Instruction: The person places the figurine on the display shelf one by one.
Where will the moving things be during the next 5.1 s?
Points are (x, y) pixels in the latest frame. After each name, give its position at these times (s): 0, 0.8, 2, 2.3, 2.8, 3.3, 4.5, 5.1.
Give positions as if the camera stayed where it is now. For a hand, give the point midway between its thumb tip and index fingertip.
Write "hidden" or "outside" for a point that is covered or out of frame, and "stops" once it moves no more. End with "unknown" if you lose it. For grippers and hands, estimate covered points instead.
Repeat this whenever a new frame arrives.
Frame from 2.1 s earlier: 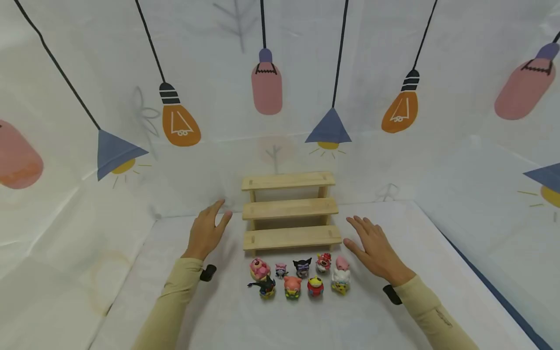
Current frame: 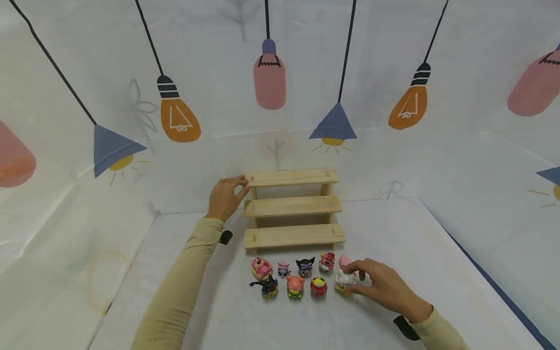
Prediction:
yellow figurine with white hat: (345, 282) (320, 224) (265, 171) stops
right hand: (348, 285) (326, 226) (265, 167) (264, 168) (266, 166) (273, 164) (336, 244) (346, 272)

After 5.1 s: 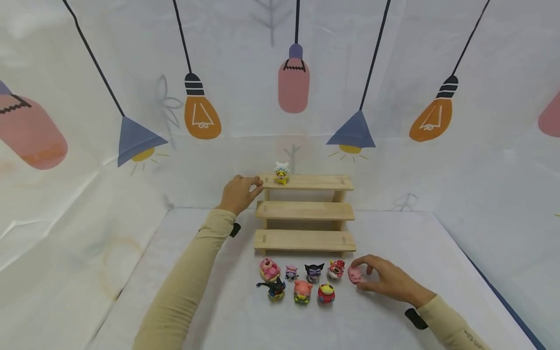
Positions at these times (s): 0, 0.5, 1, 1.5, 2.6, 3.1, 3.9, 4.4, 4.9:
small pink pig figurine: (355, 274) (355, 274) (348, 255) (327, 221) (305, 180) stops
right hand: (357, 281) (357, 280) (350, 259) (330, 224) (305, 181) (303, 182) (323, 194) (348, 234) (346, 263)

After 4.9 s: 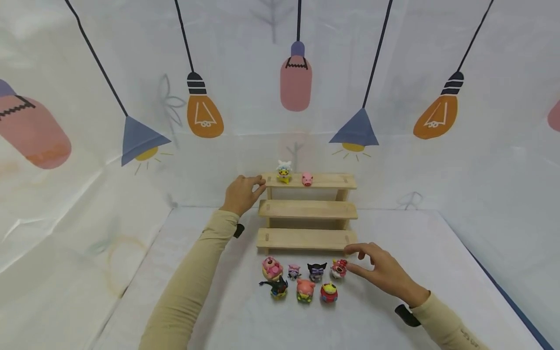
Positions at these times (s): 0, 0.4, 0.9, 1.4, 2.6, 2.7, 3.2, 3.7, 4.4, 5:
red bear cupcake figurine: (339, 268) (339, 268) (340, 268) (341, 267) (342, 242) (342, 239) (338, 210) (334, 183) (330, 174) (329, 171)
right hand: (349, 262) (346, 270) (340, 273) (342, 274) (345, 248) (345, 244) (342, 214) (338, 184) (333, 174) (332, 170)

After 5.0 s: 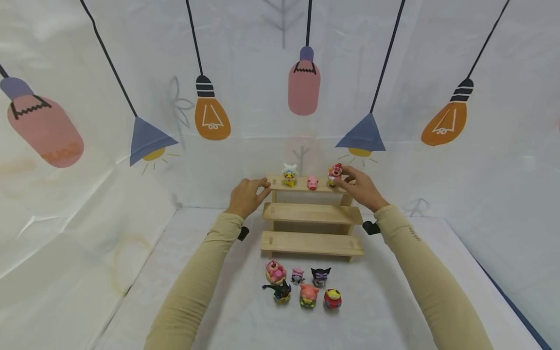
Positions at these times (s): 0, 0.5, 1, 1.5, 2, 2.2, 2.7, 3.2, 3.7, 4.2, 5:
yellow-green figurine in red outfit: (333, 298) (333, 298) (333, 298) (333, 298) (333, 298) (333, 298) (333, 298) (334, 297) (339, 299) (351, 279) (338, 255)
left hand: (271, 187) (267, 190) (272, 217) stops
right hand: (338, 174) (346, 173) (362, 190) (365, 223) (357, 266) (353, 282) (343, 304) (338, 305) (343, 306) (355, 286) (343, 261)

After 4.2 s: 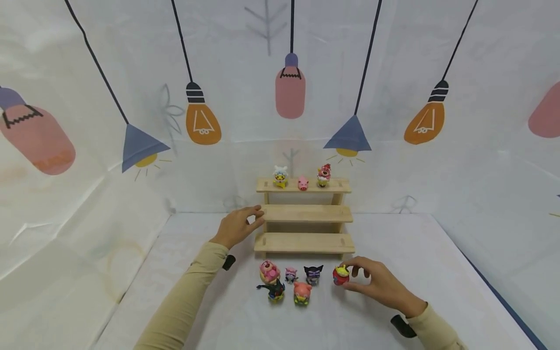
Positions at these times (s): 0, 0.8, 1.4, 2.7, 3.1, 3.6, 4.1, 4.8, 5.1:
yellow-green figurine in red outfit: (341, 275) (328, 252) (310, 231) (282, 207) stops
right hand: (345, 281) (332, 257) (311, 236) (283, 207) (283, 207) (294, 207) (304, 239) (314, 271) (316, 273)

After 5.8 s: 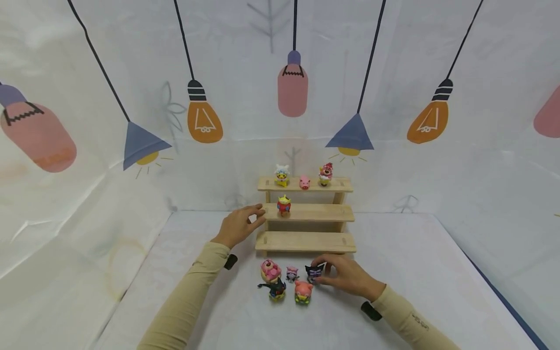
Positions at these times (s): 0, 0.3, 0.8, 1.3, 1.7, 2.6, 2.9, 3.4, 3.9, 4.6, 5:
black and purple Kuromi figurine: (314, 273) (314, 274) (320, 271) (326, 252) (320, 234) (308, 206) stops
right hand: (315, 278) (315, 278) (320, 274) (326, 256) (320, 237) (307, 207) (308, 208) (306, 205) (311, 204) (318, 246) (311, 277)

